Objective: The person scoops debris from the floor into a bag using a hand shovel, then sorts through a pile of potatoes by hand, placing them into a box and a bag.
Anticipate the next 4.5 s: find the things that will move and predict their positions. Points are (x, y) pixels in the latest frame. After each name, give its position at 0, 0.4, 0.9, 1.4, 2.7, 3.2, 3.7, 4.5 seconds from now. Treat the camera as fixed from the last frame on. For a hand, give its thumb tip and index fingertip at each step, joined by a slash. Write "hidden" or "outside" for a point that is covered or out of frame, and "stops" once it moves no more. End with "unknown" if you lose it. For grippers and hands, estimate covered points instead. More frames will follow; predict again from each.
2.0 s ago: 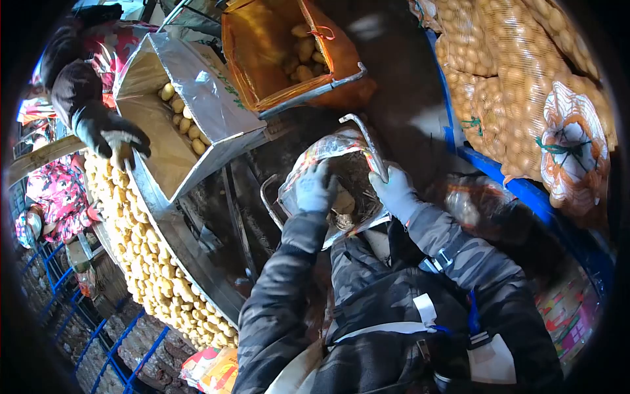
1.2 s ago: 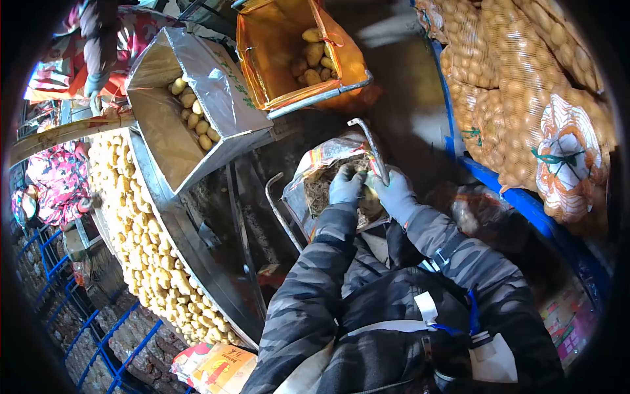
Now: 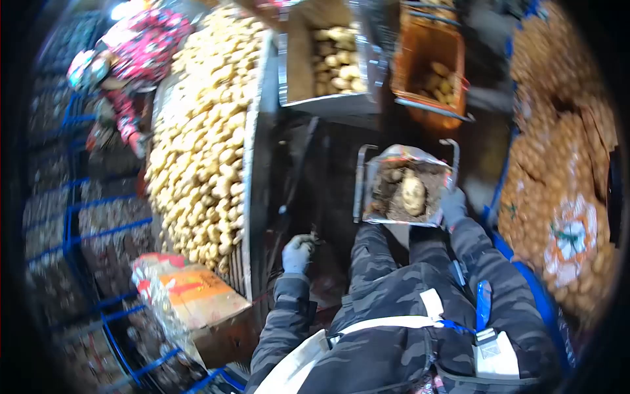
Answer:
white woven sack on metal frame: (406, 187) (429, 178) (429, 178) hidden hidden hidden hidden hidden
left hand: (312, 246)/(311, 238) (272, 227)/(270, 218) (248, 200)/(234, 186) (219, 195)/(191, 181) (208, 135)/(193, 131) (194, 114)/(184, 114) (171, 137)/(167, 135) (172, 174)/(163, 174)
right hand: (440, 193)/(445, 191) (462, 162)/(467, 159) (246, 167)/(251, 155) (225, 178)/(214, 141) (199, 125)/(191, 107) (182, 110)/(184, 90) (205, 78)/(210, 66) (168, 117)/(170, 112)

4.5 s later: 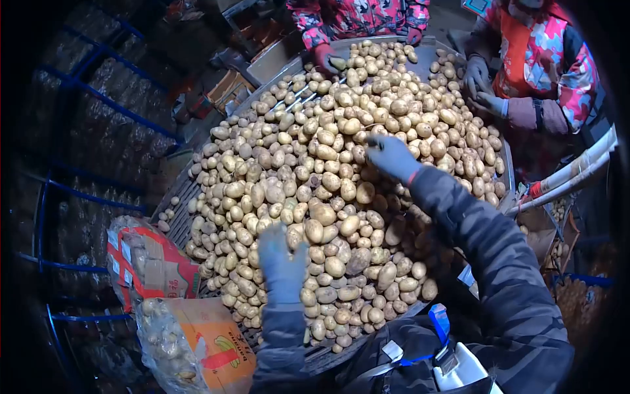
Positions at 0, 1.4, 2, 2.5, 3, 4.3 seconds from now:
dirty brownish potato: hidden (264, 189) (306, 227) (350, 297) (361, 302) (379, 302)
left hand: (315, 245)/(295, 225) (338, 252)/(325, 239) (304, 264)/(292, 249) (358, 312)/(353, 291) (338, 313)/(339, 300) (302, 277)/(282, 262)
right hand: (365, 150)/(364, 138) (268, 193)/(262, 182) (302, 215)/(291, 214) (342, 307)/(339, 287) (358, 293)/(356, 287) (369, 291)/(356, 283)

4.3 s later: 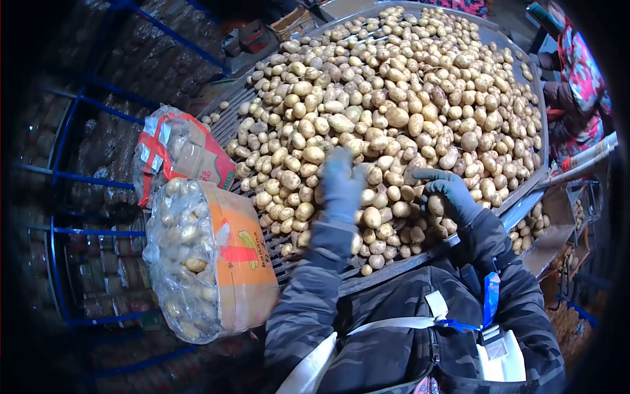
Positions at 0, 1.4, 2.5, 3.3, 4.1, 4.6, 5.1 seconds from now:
large pale oval potato: hidden hidden (356, 144) (492, 328) hidden hidden hidden
left hand: (362, 167)/(346, 149) (348, 190)/(345, 173) (297, 185)/(292, 174) (391, 175)/(394, 158) (312, 229)/(311, 217) (325, 244)/(316, 229) (342, 235)/(339, 225)
right hand: (428, 190)/(416, 181) (541, 204)/(538, 196) (363, 132)/(354, 138) (496, 324)/(494, 319) (381, 221)/(377, 206) (368, 233)/(362, 212) (362, 209)/(360, 200)

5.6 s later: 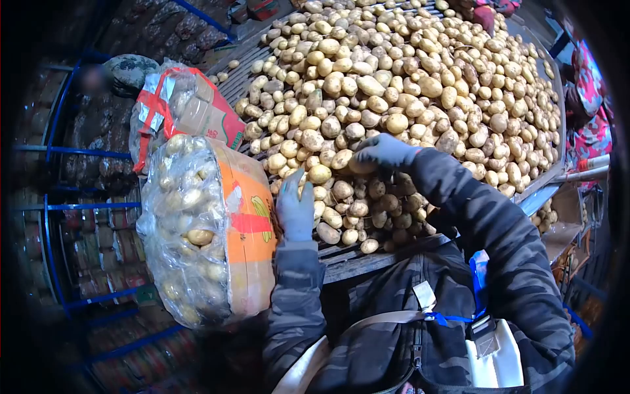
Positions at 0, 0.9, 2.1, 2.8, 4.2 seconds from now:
large tan oval potato: (362, 164) (459, 167) hidden hidden hidden
round yellow potato: (319, 174) (398, 161) hidden hidden hidden
left hand: (314, 185)/(307, 171) (390, 131)/(414, 143) (502, 120)/(501, 108) (521, 200)/(530, 188) (445, 94)/(426, 71)
right hand: (360, 156)/(357, 156) (469, 152)/(452, 151) (546, 155)/(541, 151) (526, 162)/(525, 144) (513, 73)/(509, 68)

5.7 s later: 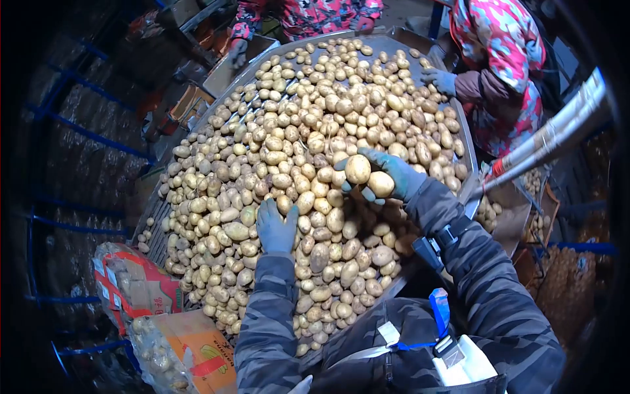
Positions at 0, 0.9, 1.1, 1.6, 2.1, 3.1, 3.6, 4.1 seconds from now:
tan potato: hidden hidden hidden (347, 122) (331, 112) hidden hidden hidden
left hand: (295, 209)/(270, 198) (280, 260)/(264, 244) (279, 258)/(265, 242) (276, 255)/(264, 239) (274, 254)/(262, 240) (279, 257)/(266, 242) (275, 255)/(262, 240) (276, 253)/(255, 237)
right hand: (362, 155)/(342, 165) (440, 183)/(438, 170) (356, 120)/(354, 108) (337, 114)/(344, 119) (326, 108)/(323, 111) (408, 193)/(403, 187) (268, 194)/(263, 178) (314, 190)/(308, 174)

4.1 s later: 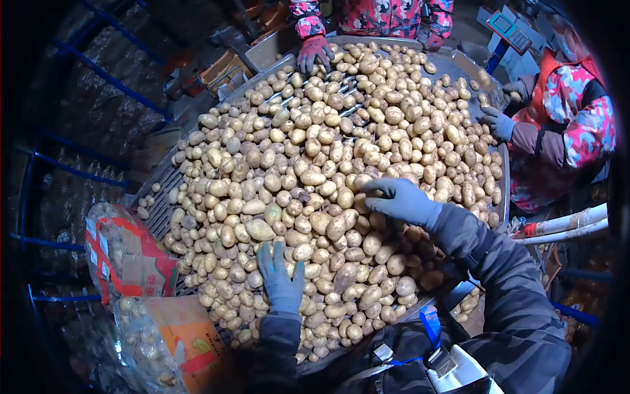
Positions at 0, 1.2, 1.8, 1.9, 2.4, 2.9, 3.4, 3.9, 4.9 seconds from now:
smooth round potato: hidden hidden hidden hidden (412, 206) (424, 267) (438, 293) (478, 256) (486, 278)
large oblong potato: hidden (341, 179) (341, 179) (341, 179) (353, 181) (395, 195) (419, 210) hidden hidden
large round yellow potato: hidden hidden hidden hidden hidden hidden hidden (474, 232) (485, 256)
left hand: (301, 264)/(283, 244) (353, 284)/(332, 247) (345, 215)/(340, 191) (346, 221)/(339, 198) (362, 191)/(344, 166) (376, 212)/(371, 199) (406, 222)/(404, 206) (354, 272)/(355, 260) (336, 272)/(323, 240)
right hand: (368, 213)/(362, 191) (438, 203)/(440, 172) (357, 184)/(348, 163) (353, 178)/(348, 164) (408, 183)/(394, 192) (423, 247)/(406, 243) (442, 268)/(422, 265) (481, 237)/(480, 230) (499, 254)/(481, 257)

